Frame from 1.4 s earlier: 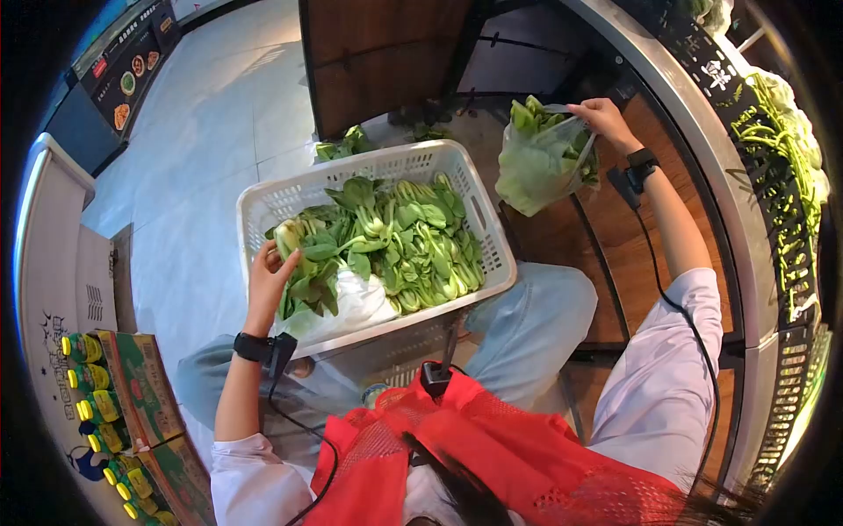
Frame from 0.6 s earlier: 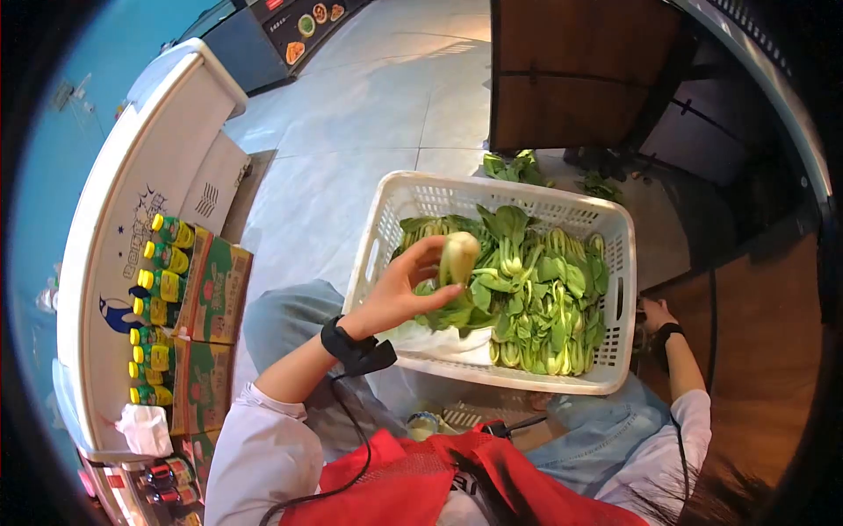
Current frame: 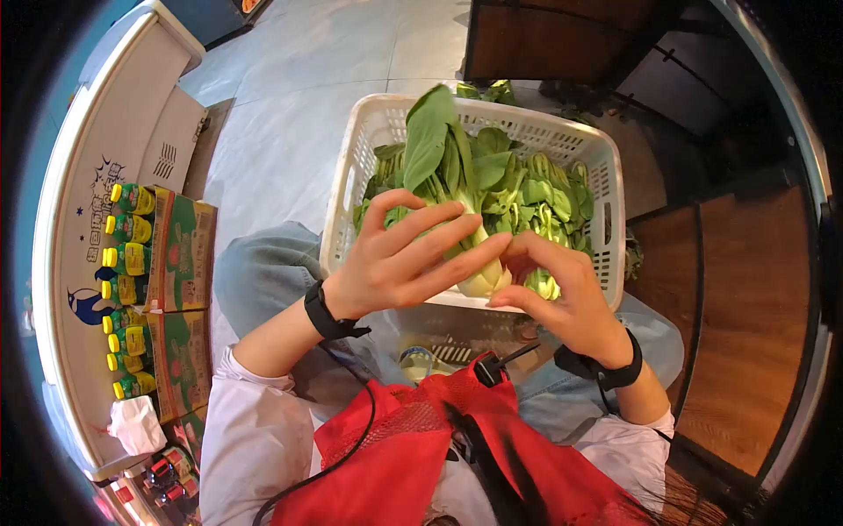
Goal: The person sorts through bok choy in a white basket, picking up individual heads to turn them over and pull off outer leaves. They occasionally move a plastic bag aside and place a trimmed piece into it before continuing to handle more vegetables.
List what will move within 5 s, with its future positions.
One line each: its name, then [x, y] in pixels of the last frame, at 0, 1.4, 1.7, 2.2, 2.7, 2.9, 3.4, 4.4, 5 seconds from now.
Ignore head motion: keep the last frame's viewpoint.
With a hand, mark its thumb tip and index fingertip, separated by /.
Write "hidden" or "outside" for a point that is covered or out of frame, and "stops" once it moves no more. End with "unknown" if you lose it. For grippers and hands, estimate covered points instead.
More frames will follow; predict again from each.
broad-leafed bok choy head: [454, 191] [499, 165] [487, 192] [471, 194] [459, 209] [463, 200] [440, 179] [454, 201] [468, 213]
left hand: [458, 258]/[496, 237] [433, 209]/[450, 168] [464, 225]/[467, 192] [457, 219]/[434, 183] [414, 175]/[419, 179] [410, 169]/[410, 166] [440, 196]/[460, 201] [401, 177]/[416, 174] [397, 199]/[417, 181]
right hand: [494, 294]/[502, 266] [500, 213]/[473, 187] [503, 226]/[473, 211] [462, 246]/[467, 206] [472, 261]/[466, 224] [469, 256]/[472, 217] [455, 266]/[474, 214] [473, 248]/[478, 239] [474, 243]/[487, 223]

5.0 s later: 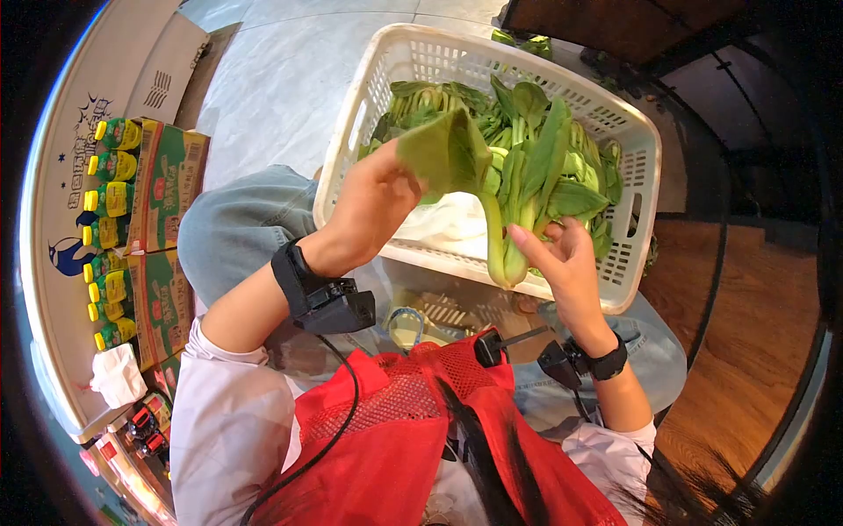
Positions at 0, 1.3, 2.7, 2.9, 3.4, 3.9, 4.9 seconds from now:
broad-leafed bok choy head: [516, 191] [508, 167] [511, 179] [508, 182] [508, 187] [475, 208] [527, 231]
left hand: [427, 157]/[455, 135] [497, 230]/[483, 198] [476, 204]/[486, 164] [470, 203]/[484, 166] [468, 187]/[471, 168] [464, 193]/[448, 159] [490, 286]/[497, 222]
right hand: [518, 231]/[531, 203] [510, 237]/[527, 204] [519, 238]/[526, 211] [524, 235]/[530, 206] [520, 234]/[536, 197] [494, 260]/[507, 229] [504, 235]/[499, 216]

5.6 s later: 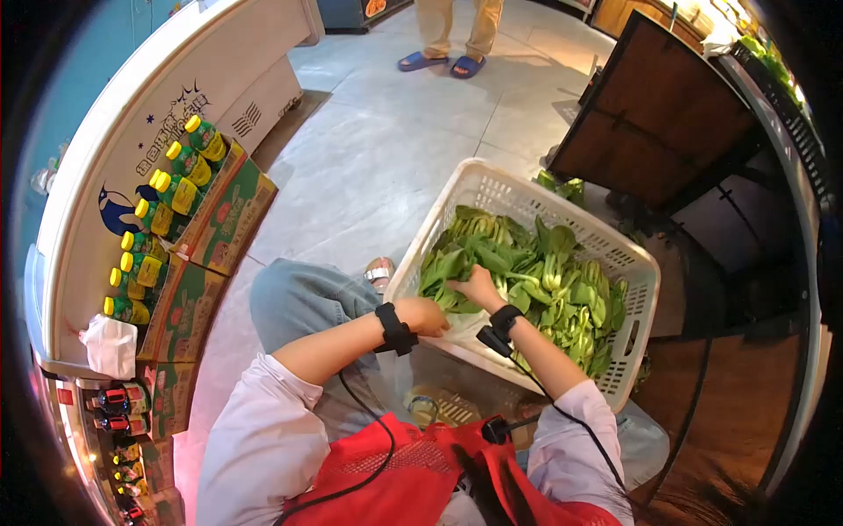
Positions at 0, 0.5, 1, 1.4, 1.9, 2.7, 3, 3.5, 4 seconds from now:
clear plastic bag of bok choy: [445, 292] [439, 291] [460, 289] [471, 282] [465, 293] [462, 280] [459, 279] [439, 274] [455, 282]
left hand: [440, 335]/[444, 329] [427, 343]/[442, 331] [449, 291]/[446, 291] [458, 303]/[468, 280] [462, 300]/[465, 277] [447, 310]/[445, 290] [455, 317]/[453, 291] [463, 294]/[475, 260] [449, 313]/[456, 298]
right hand: [448, 281]/[458, 268] [438, 289]/[440, 280] [471, 283]/[473, 271] [493, 261]/[489, 267] [468, 275]/[465, 270] [474, 244]/[479, 243] [464, 248]/[464, 246] [462, 300]/[452, 292] [452, 244]/[443, 244]

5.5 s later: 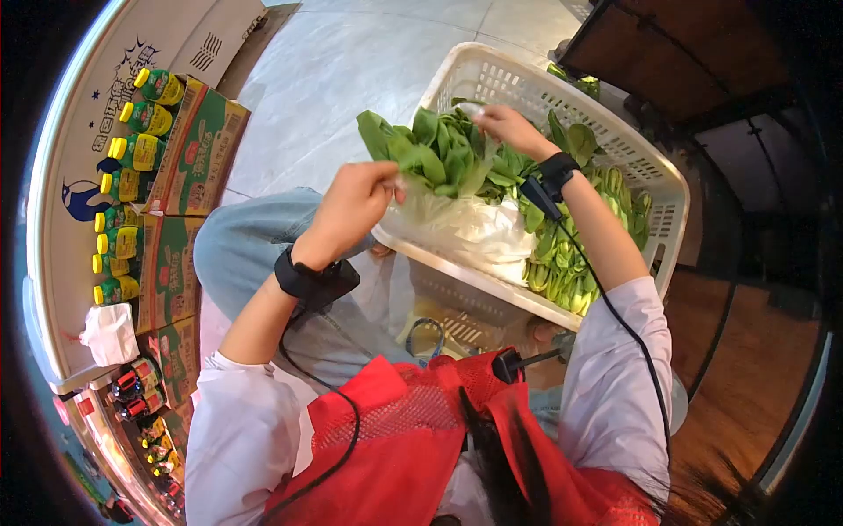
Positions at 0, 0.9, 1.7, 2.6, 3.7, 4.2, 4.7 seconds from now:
clear plastic bag of bok choy: [432, 175] [436, 155] [466, 170] [448, 176] [457, 176] [447, 185] [447, 185]
left hand: [385, 189]/[393, 191] [403, 178]/[410, 174] [434, 222]/[444, 216] [436, 239]/[442, 232] [449, 234]/[445, 228] [414, 254]/[409, 240] [436, 283]/[446, 260]
right hand: [476, 106]/[483, 122] [437, 184]/[417, 180] [459, 192]/[445, 179] [420, 206]/[410, 201] [444, 212]/[419, 204] [493, 101]/[496, 95] [478, 121]/[485, 103]

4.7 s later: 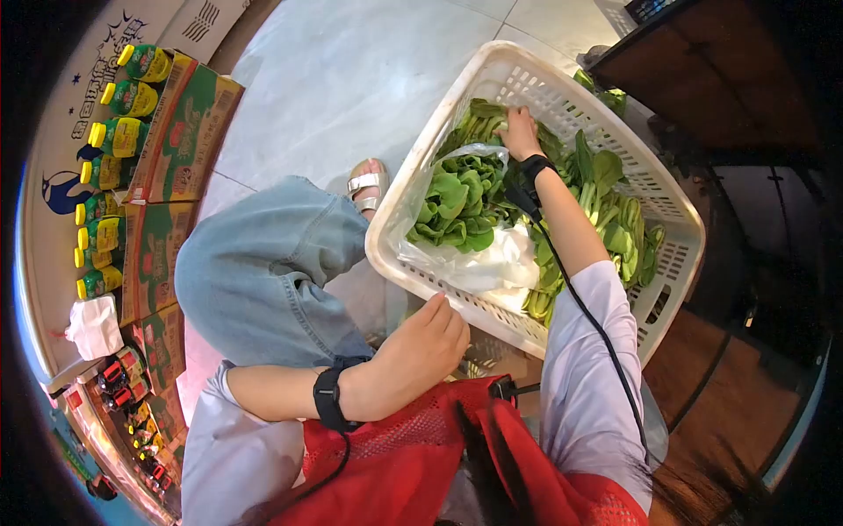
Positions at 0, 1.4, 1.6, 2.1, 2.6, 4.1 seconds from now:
slender bok choy head: [516, 134] [635, 270] [635, 274] [631, 310] [629, 280] [609, 260]
long bok choy leaf: hidden hidden hidden [668, 329] [667, 304] [665, 305]
left hand: [444, 346]/[457, 321] [610, 324]/[607, 273] [617, 322]/[609, 274] [605, 345]/[602, 290] [605, 337]/[593, 295] [596, 316]/[587, 282]
right hand: [498, 129]/[509, 110] [623, 322]/[613, 300] [623, 322]/[609, 302] [623, 329]/[616, 309] [674, 320]/[669, 305] [691, 319]/[685, 310]

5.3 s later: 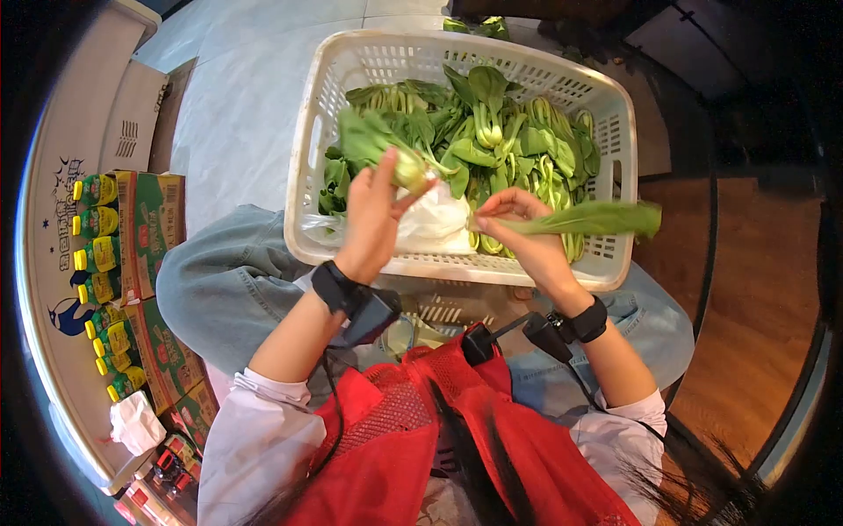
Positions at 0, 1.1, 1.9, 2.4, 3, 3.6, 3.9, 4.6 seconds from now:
slender bok choy head: [385, 151] [379, 149] [398, 108] [494, 150] [466, 147] [438, 148] [392, 143] [372, 129]
small bok choy leaf: hidden hidden hidden hidden [518, 121] [503, 124] [544, 187] [582, 109]
left hand: [391, 153]/[410, 153] [424, 163]/[434, 155] [438, 182]/[405, 145] [479, 226]/[464, 187] [463, 203]/[469, 190] [447, 186]/[465, 181] [415, 170]/[437, 162] [386, 157]/[426, 141]
right hand: [482, 222]/[487, 209] [449, 204]/[473, 193] [483, 82]/[491, 65] [516, 168]/[492, 161] [512, 172]/[507, 172] [488, 212]/[498, 188] [490, 199]/[492, 178] [533, 139]/[526, 128]

